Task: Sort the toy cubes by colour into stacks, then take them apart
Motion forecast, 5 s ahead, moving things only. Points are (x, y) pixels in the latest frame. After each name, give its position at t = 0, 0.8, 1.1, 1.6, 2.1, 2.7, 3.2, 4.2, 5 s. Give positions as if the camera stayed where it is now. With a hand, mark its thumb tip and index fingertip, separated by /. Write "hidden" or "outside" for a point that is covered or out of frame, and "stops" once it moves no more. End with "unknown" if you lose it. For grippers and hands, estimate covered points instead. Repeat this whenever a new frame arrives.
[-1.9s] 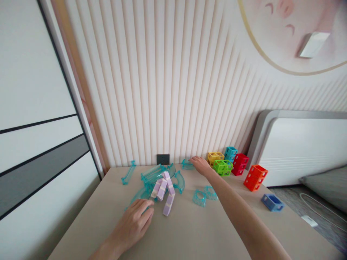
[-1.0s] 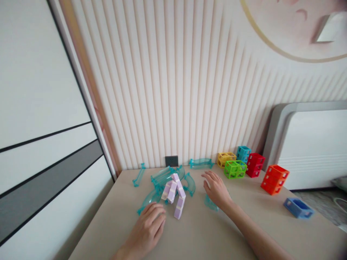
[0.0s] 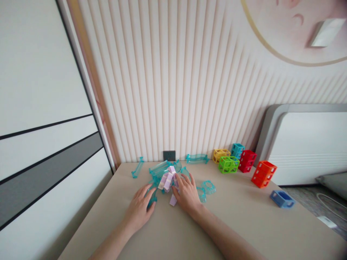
purple and white snake puzzle: (170, 181) (162, 212) (163, 218) stops
curved teal track piece: hidden (149, 180) (149, 180) (146, 181) (139, 182) (138, 183) (140, 183) (160, 176) (168, 181)
curved teal track piece: (152, 195) (146, 191) stops
left hand: (152, 199)/(156, 189) (148, 192)/(151, 182) (141, 192)/(145, 184) (136, 187)/(142, 181) (128, 188)/(135, 181) (132, 188)/(135, 182) (132, 188)/(137, 183) (152, 181)/(156, 175) (158, 188)/(163, 180)
right hand: (174, 186)/(174, 174) (172, 198)/(167, 192) (179, 194)/(176, 183) (180, 195)/(177, 189) (180, 195)/(178, 192) (182, 194)/(181, 183) (192, 181)/(189, 181) (193, 184)/(185, 177) (192, 181)/(194, 179)

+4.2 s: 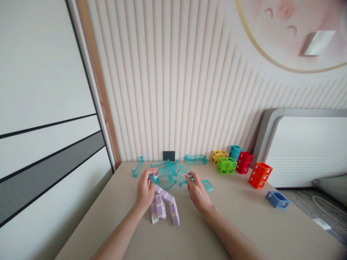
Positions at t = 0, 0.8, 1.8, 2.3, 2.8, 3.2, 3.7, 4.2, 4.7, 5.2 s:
curved teal track piece: (183, 176) (185, 174) (176, 184) (176, 183) (174, 182) (175, 181) (175, 181) (177, 177) stops
curved teal track piece: (160, 175) (167, 180) (173, 185) (173, 185) (172, 184) (173, 183) (173, 183) (173, 181) (173, 182) hidden
left hand: (151, 180)/(156, 174) (157, 186)/(163, 178) (173, 192)/(166, 172) (172, 191)/(167, 175) (169, 189)/(165, 177) (170, 190)/(166, 176) (171, 191)/(166, 174) (165, 182)/(165, 173) stops
right hand: (191, 183)/(183, 176) (190, 181)/(192, 178) (182, 189)/(180, 182) (182, 189)/(180, 181) (180, 188)/(184, 174) (182, 187)/(187, 172) (183, 185)/(191, 168) (184, 184)/(190, 170) stops

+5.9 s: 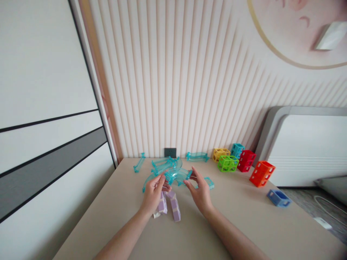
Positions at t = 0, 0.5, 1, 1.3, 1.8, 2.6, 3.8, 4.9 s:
curved teal track piece: (179, 174) (179, 174) (180, 173) (179, 174) (179, 175) (179, 174) (180, 173) (201, 164)
left hand: (166, 175)/(169, 174) (166, 175)/(168, 175) (167, 177)/(169, 174) (166, 176)/(170, 176) (166, 175)/(169, 175) (167, 177)/(171, 181) (167, 176)/(170, 179) (164, 174)/(167, 172)
right hand: (185, 179)/(191, 166) (185, 180)/(188, 168) (186, 178)/(187, 170) (185, 179)/(187, 172) (185, 180)/(187, 173) (186, 179)/(188, 171) (186, 179)/(189, 173) (206, 166)/(208, 165)

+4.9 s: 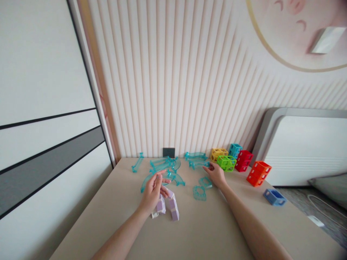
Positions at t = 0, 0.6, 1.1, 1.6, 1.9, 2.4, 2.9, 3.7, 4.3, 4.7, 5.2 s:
left hand: (162, 174)/(165, 172) (163, 175)/(165, 172) (163, 175)/(165, 172) (163, 175)/(163, 170) (163, 175)/(163, 169) (162, 174)/(162, 169) (160, 174)/(160, 169) (174, 194)/(177, 189) (177, 195)/(176, 193) (176, 193)/(174, 196) (175, 193)/(173, 196)
right hand: (204, 166)/(206, 165) (204, 168)/(206, 169) (204, 168)/(206, 165) (204, 168)/(206, 165) (204, 169)/(206, 167) (205, 169)/(206, 168) (205, 172)/(206, 166) (180, 187)/(179, 180) (182, 185)/(180, 184) (184, 183)/(182, 183) (186, 181)/(184, 182)

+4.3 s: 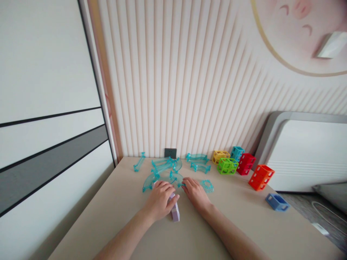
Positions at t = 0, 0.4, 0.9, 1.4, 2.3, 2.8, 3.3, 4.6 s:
left hand: (178, 196)/(177, 194) (177, 194)/(176, 197) (177, 193)/(174, 197) (177, 193)/(174, 196) (180, 197)/(175, 194) (179, 198)/(177, 192) (177, 195)/(179, 188) (171, 185)/(168, 190)
right hand: (183, 186)/(181, 185) (185, 184)/(183, 184) (187, 182)/(185, 184) (186, 182)/(185, 182) (185, 183)/(183, 183) (186, 183)/(183, 182) (188, 182)/(184, 180) (193, 184)/(188, 182)

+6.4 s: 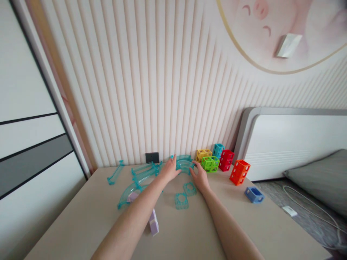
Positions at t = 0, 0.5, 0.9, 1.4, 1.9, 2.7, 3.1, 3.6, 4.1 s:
teal square tile: (182, 201) (182, 201) (182, 201) (182, 201) (182, 201) (183, 201) (171, 196) (162, 195) (161, 196)
teal square tile: (190, 189) (190, 189) (190, 189) (190, 189) (190, 189) (188, 190) (188, 187) (168, 193) (162, 196)
left hand: (180, 170)/(177, 156) (180, 169)/(177, 158) (179, 169)/(177, 159) (179, 169)/(176, 159) (178, 172)/(175, 159) (183, 212)/(186, 196) (169, 204)/(175, 189) (159, 202)/(162, 184) (155, 205)/(164, 190)
right hand: (191, 168)/(192, 162) (190, 168)/(192, 161) (189, 169)/(192, 161) (189, 170)/(192, 161) (189, 173)/(192, 163) (187, 179)/(186, 177) (185, 193)/(183, 180) (166, 200)/(164, 180) (165, 205)/(163, 180)

